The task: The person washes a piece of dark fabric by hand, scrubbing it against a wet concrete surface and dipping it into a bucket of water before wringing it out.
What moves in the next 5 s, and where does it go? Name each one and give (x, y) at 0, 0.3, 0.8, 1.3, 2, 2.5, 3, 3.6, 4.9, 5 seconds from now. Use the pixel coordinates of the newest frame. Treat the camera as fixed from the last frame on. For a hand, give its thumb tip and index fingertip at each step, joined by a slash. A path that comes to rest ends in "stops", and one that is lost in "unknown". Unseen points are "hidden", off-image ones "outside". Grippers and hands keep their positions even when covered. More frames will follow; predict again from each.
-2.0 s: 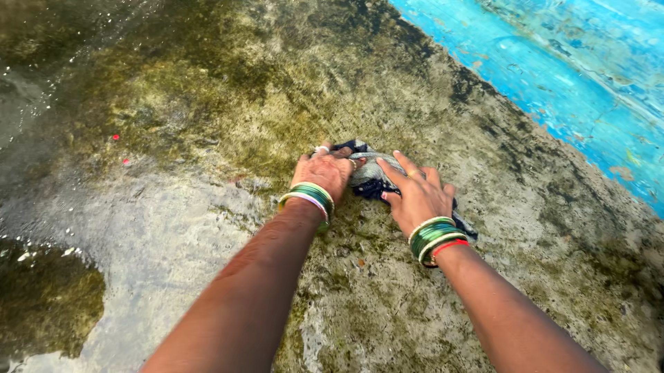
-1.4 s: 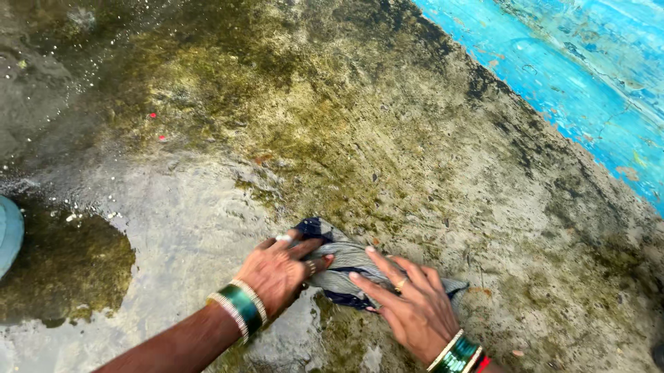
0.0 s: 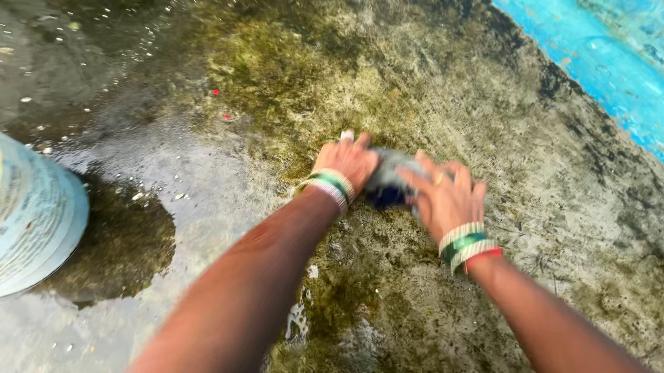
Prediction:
navy and grey patterned cloth: (390, 178) (390, 157) (328, 268) (368, 117) (248, 270) (448, 241) (328, 233) outside outside outside
left hand: (354, 174)/(356, 168) (355, 163)/(358, 153) (278, 267)/(323, 248) (336, 115)/(340, 111) (209, 262)/(242, 246) (415, 229)/(421, 227) (300, 224)/(327, 206) outside outside outside
right hand: (418, 200)/(400, 173) (404, 186)/(403, 154) (381, 296)/(345, 255) (392, 139)/(377, 104) (316, 289)/(258, 265) (442, 275)/(452, 238) (358, 290)/(348, 241) outside outside outside

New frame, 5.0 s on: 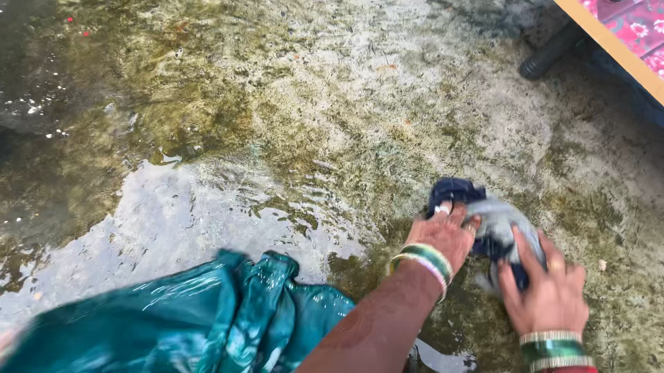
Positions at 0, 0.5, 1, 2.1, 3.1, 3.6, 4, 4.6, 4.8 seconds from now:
navy and grey patterned cloth: (492, 225) (369, 178) (140, 206) (287, 220) (347, 113) (106, 140) (192, 190) (374, 252) (273, 251)
left hand: (455, 234)/(475, 216) (346, 187)/(354, 171) (115, 242)/(128, 210) (242, 247)/(272, 216) (333, 118)/(338, 111) (76, 170)/(94, 134) (178, 222)/(192, 194) (346, 251)/(351, 247) (244, 244)/(264, 238)
right hand: (503, 266)/(520, 235) (357, 225)/(389, 177) (178, 240)/(154, 191) (290, 282)/(305, 225) (355, 136)/(368, 100) (144, 170)/(126, 120) (238, 219)/(209, 179) (368, 295)/(399, 260) (272, 316)/(288, 268)

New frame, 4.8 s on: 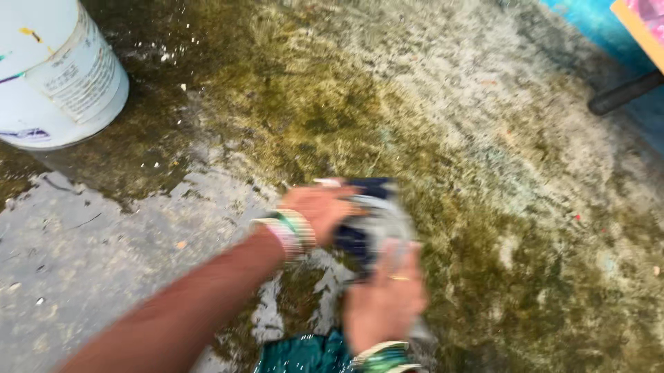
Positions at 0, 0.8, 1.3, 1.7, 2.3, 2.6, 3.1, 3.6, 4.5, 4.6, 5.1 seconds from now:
navy and grey patterned cloth: (373, 226) (458, 187) (562, 306) (353, 181) (551, 192) (658, 336) (462, 276) (310, 214) (204, 202) (216, 201) (432, 184)
left hand: (346, 215)/(363, 213) (429, 199)/(432, 191) (523, 310)/(527, 301) (315, 198)/(331, 177) (524, 189)/(524, 178) (618, 321)/(629, 321) (417, 257)/(441, 259) (275, 216)/(300, 191) (170, 204)/(199, 183) (182, 206)/(202, 185) (390, 153)/(411, 145)
right hand: (361, 286)/(395, 241) (492, 218)/(483, 178) (562, 365)/(595, 324) (383, 228)/(384, 175) (587, 231)/(570, 188) outside (451, 354)/(490, 295) (337, 271)/(330, 219) (227, 269)/(225, 207) (259, 250)/(242, 195) (440, 191)/(460, 161)

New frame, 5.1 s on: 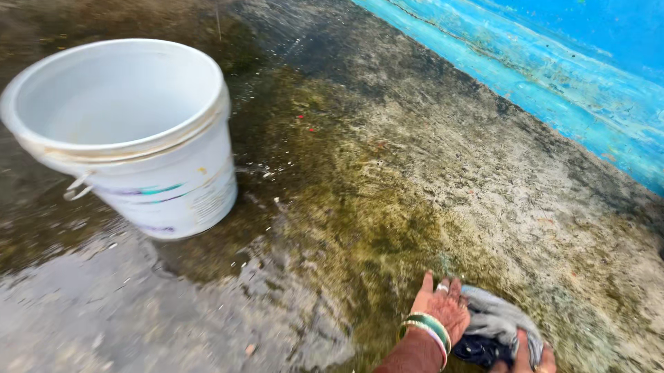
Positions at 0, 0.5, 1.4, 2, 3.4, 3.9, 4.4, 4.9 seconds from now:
navy and grey patterned cloth: (492, 326) (394, 196) (333, 291) (175, 103) (204, 250) (239, 209) (264, 296) (258, 258)
left hand: (448, 290)/(467, 283) (373, 192)/(372, 184) (304, 295)/(296, 286) (130, 116)/(115, 84) (210, 139)/(219, 138) (207, 157)/(186, 164) (214, 209)/(226, 191) (230, 224)/(237, 200)
right hand: (500, 334)/(519, 302) (403, 220)/(413, 189) (347, 291)/(348, 270) (209, 88)/(189, 47) (245, 271)/(257, 283) (293, 116)/(303, 134) (258, 288)/(236, 239) (270, 300)/(255, 267)

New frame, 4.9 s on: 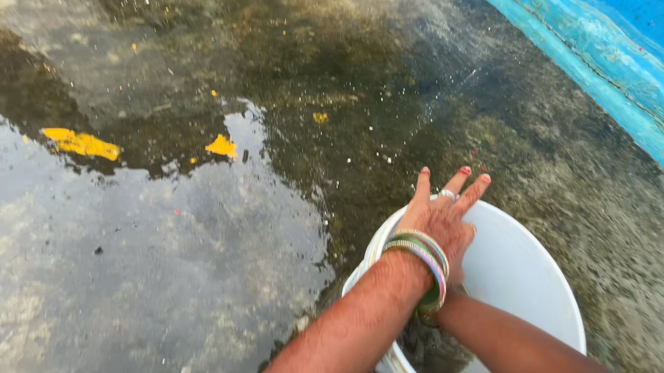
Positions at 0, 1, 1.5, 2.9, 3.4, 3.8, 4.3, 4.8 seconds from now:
navy and grey patterned cloth: (482, 308) (650, 213) (415, 332) (574, 169) (525, 196) (490, 248) (485, 232) (492, 271)
left hand: (454, 263)/(452, 236) (442, 216)/(463, 206) (430, 255)/(428, 244) (449, 229)/(426, 179) (550, 175)/(589, 107) (434, 110)/(439, 135) (525, 203)/(532, 224) (523, 253)/(525, 264)
right hand: (409, 324)/(391, 283) outside (405, 315)/(401, 298) outside (433, 266)/(454, 221) (551, 237)/(532, 178) (540, 161)/(511, 163) (580, 194)/(480, 147)

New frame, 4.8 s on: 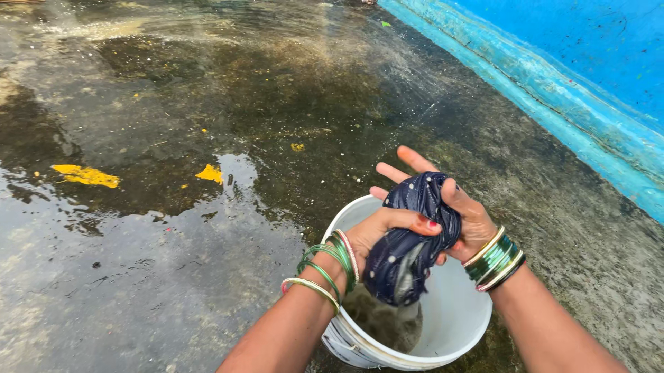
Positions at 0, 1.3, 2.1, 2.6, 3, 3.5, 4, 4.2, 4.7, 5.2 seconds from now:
navy and grey patterned cloth: (413, 238) (428, 219) (440, 196) (455, 191) (460, 197) (414, 208) (400, 143) (415, 141) (395, 138) (478, 214)
white plastic bucket: (405, 300) (405, 300) (405, 300) (405, 300) (405, 300) (396, 286) (300, 249) (231, 256) (123, 269) (123, 269)
left hand: (429, 223)/(438, 235) (443, 245)/(413, 216) (454, 228)/(425, 195) (461, 232)/(419, 194) (476, 235)/(417, 185) (360, 218)/(364, 207) (245, 193)/(250, 189) (148, 210)/(156, 195) (387, 160)/(345, 136) (453, 144)/(447, 130)
right hand: (449, 178)/(402, 156) (442, 163)/(441, 184) (450, 202)/(402, 194) (457, 204)/(415, 188) (470, 208)/(419, 189) (452, 200)/(397, 208) (450, 124)/(379, 142) (465, 118)/(397, 125) (432, 127)/(410, 131) (507, 238)/(521, 203)

